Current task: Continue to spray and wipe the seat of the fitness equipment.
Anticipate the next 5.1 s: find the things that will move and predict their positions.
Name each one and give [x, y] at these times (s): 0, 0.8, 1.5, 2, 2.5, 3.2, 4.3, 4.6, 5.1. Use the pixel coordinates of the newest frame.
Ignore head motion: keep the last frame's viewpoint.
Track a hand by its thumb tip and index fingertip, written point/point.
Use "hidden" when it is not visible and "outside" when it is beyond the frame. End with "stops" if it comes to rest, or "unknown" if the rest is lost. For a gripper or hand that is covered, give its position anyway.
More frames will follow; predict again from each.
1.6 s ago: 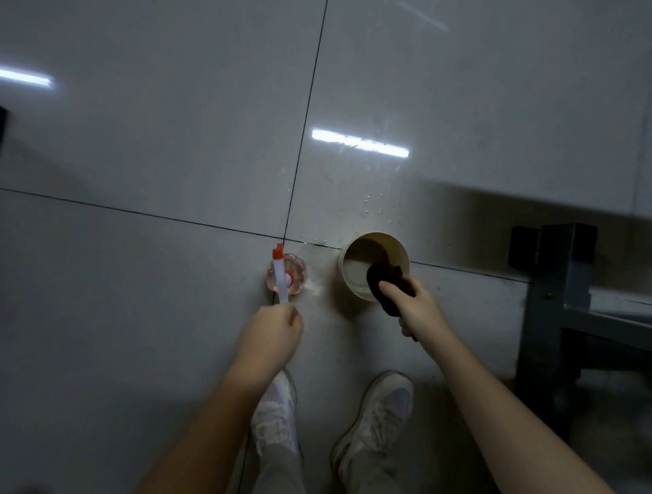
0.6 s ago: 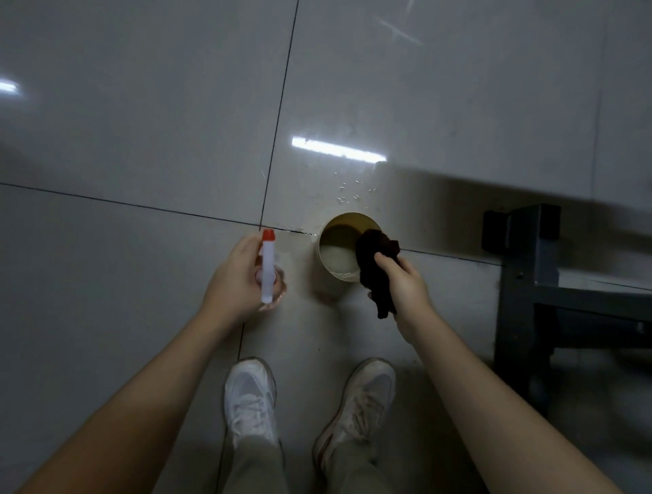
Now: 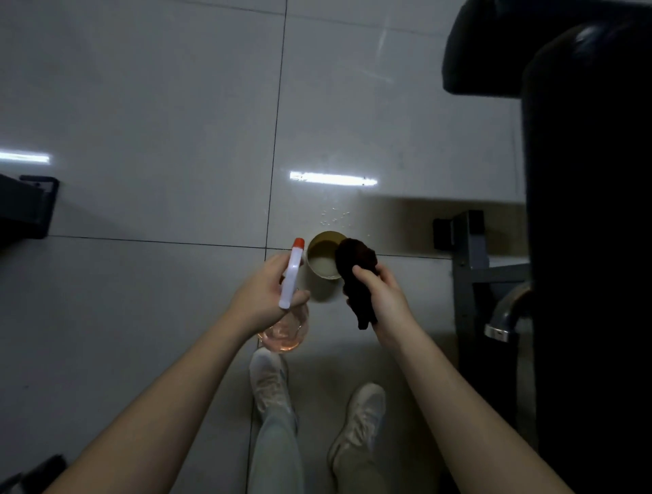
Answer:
pink spray bottle with white and red nozzle: [286, 309] [434, 367] [517, 382] [520, 429] [541, 427] [476, 394] [467, 389] [473, 413] [473, 445]
dark brown cloth: [356, 273] outside outside outside outside outside outside outside outside
left hand: [314, 289]/[304, 254] [519, 321]/[519, 293] [637, 327]/[640, 342] outside/[609, 394] outside/[602, 380] [596, 340]/[563, 335] [614, 361]/[542, 349] [631, 411]/[555, 387] outside/[549, 433]
right hand: [351, 270]/[359, 263] outside outside outside outside outside outside outside outside

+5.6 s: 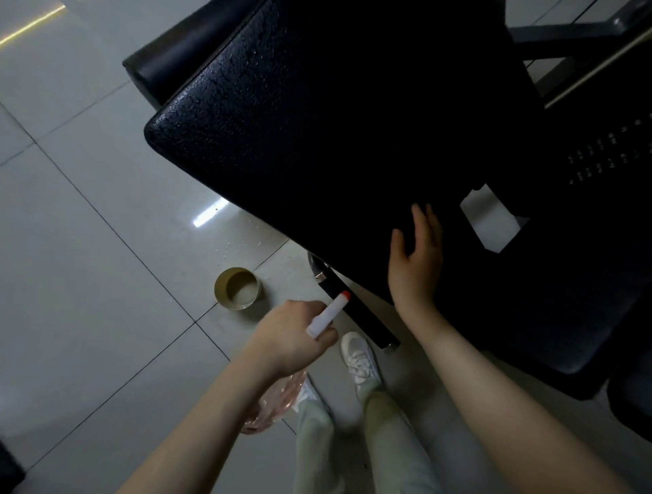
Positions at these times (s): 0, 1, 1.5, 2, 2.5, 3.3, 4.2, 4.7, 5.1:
pink spray bottle with white and red nozzle: [286, 377] [279, 365] [278, 354] [326, 366] [338, 363] [294, 355] [280, 373] [293, 386] [294, 391]
dark brown cloth: [409, 232] [432, 292] [400, 289] [462, 273] [491, 270] [401, 242] [397, 306] [390, 309] [407, 316]
left hand: [334, 328]/[320, 333] [329, 320]/[321, 323] [317, 300]/[315, 310] [374, 320]/[366, 329] [392, 324]/[370, 331] [344, 309]/[329, 317] [320, 324]/[312, 330] [332, 338]/[324, 337] [331, 331]/[318, 345]
right hand: [397, 231]/[413, 206] [419, 289]/[431, 268] [390, 293]/[390, 269] [436, 286]/[452, 262] [482, 267]/[491, 249] [383, 250]/[392, 221] [402, 313]/[387, 298] [392, 316]/[378, 309] [413, 327]/[401, 301]

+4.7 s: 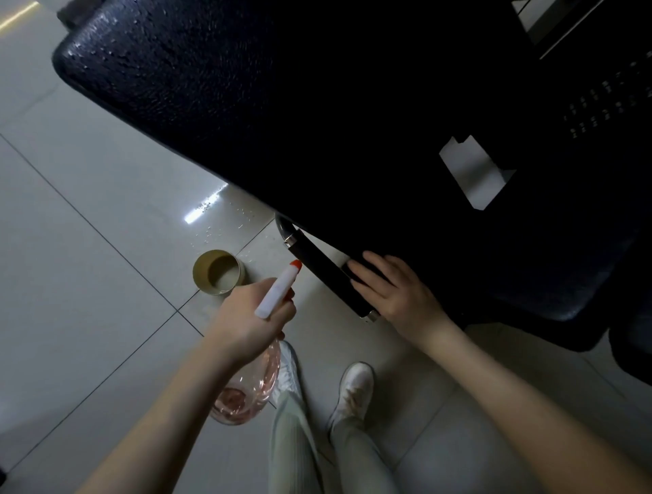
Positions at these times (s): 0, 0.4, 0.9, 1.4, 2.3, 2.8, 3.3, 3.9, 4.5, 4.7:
pink spray bottle with white and red nozzle: [255, 354] [260, 363] [270, 396] [271, 417] [246, 401] [243, 393] [233, 398] [242, 392] [263, 388] [265, 393]
dark brown cloth: [368, 271] [386, 276] [400, 281] [389, 296] [334, 288] [294, 254] [290, 250] [321, 283] [361, 314] [354, 308]
left hand: [297, 299]/[291, 301] [300, 295]/[287, 313] [316, 345]/[300, 353] [312, 357]/[295, 366] [276, 343]/[267, 354] [271, 340]/[266, 346] [259, 345]/[260, 349] [271, 342]/[271, 344] [293, 341]/[291, 341] [295, 346]/[292, 346]
right hand: [369, 277]/[356, 274] [393, 288]/[379, 261] [395, 288]/[392, 255] [387, 300]/[393, 269] [342, 293]/[326, 276] [300, 278]/[287, 254] [293, 273]/[282, 255] [337, 293]/[315, 282] [368, 327]/[352, 308] [365, 318]/[352, 299]

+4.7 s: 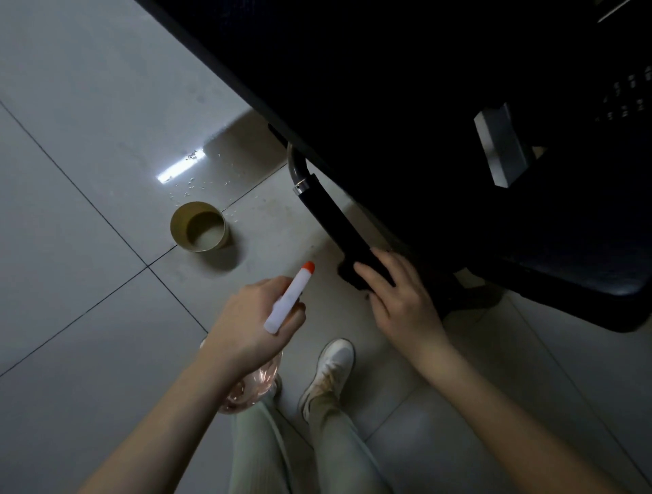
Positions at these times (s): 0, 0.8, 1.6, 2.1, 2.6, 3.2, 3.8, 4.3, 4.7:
pink spray bottle with white and red nozzle: [261, 354] [279, 356] [293, 301] [253, 302] [244, 314] [241, 307] [230, 296] [203, 262] [166, 236]
dark brown cloth: [363, 272] [362, 293] [409, 293] [412, 281] [390, 239] [379, 171] [364, 207] [326, 168] [329, 165]
left hand: [302, 303]/[293, 306] [326, 310]/[312, 310] [373, 296]/[349, 292] [313, 260]/[287, 263] [297, 265]/[275, 269] [289, 255]/[270, 263] [272, 239]/[258, 247] [241, 214]/[235, 226] [169, 165]/[174, 177]
right hand: [375, 284]/[361, 262] [389, 271]/[377, 275] [435, 279]/[419, 278] [444, 272]/[424, 263] [395, 248]/[386, 251] [363, 183]/[376, 131] [366, 222]/[351, 216] [342, 181]/[314, 173] [344, 178]/[311, 168]

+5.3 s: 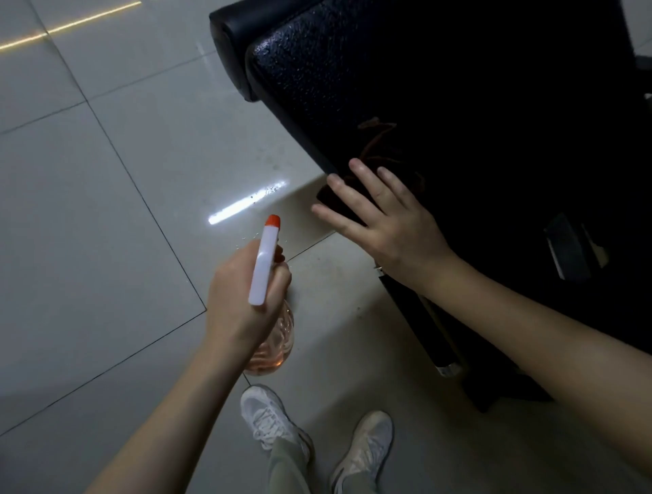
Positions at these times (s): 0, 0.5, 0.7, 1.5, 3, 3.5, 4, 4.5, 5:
pink spray bottle with white and red nozzle: [265, 316] [250, 312] [249, 309] [198, 270] [261, 180] [288, 152] [361, 28] outside outside
dark brown cloth: [365, 194] [357, 177] [364, 190] [328, 139] [368, 122] [378, 52] [415, 22] [462, 61] outside
left hand: [282, 259]/[276, 256] [270, 255]/[265, 258] [267, 250]/[262, 251] [223, 195]/[230, 206] [269, 97]/[268, 102] [300, 64]/[299, 77] outside outside outside
right hand: [361, 205]/[326, 191] [338, 190]/[323, 177] [355, 213]/[335, 195] [315, 168]/[292, 146] [377, 143]/[366, 94] [361, 79]/[356, 41] [404, 38]/outside [467, 29]/[506, 28] outside

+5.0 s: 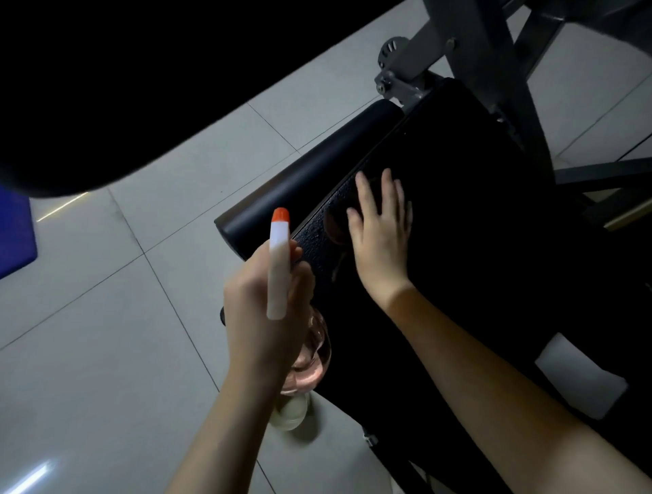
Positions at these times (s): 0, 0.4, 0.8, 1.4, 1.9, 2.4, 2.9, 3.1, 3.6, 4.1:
pink spray bottle with white and red nozzle: [293, 326] [302, 323] [306, 315] [315, 311] [368, 245] [373, 234] [359, 236] stops
dark brown cloth: [354, 219] [361, 212] [347, 226] [387, 199] [427, 203] [397, 195] [380, 177] [396, 145] [410, 145] [457, 132]
left hand: [305, 252]/[305, 236] [308, 262]/[306, 255] [320, 249]/[312, 259] [344, 240]/[337, 260] [399, 180]/[387, 201] [394, 184]/[403, 181] [382, 180]/[375, 187] [385, 169]/[367, 185] [378, 170]/[365, 181] [387, 175]/[381, 179]
right hand: [350, 210]/[360, 179] [353, 224]/[360, 193] [339, 247]/[335, 223] [379, 215]/[386, 186] [420, 219]/[423, 186] [400, 212]/[388, 189] [380, 188]/[370, 170] [398, 157]/[391, 132] [413, 157]/[405, 134] [458, 142]/[464, 113]

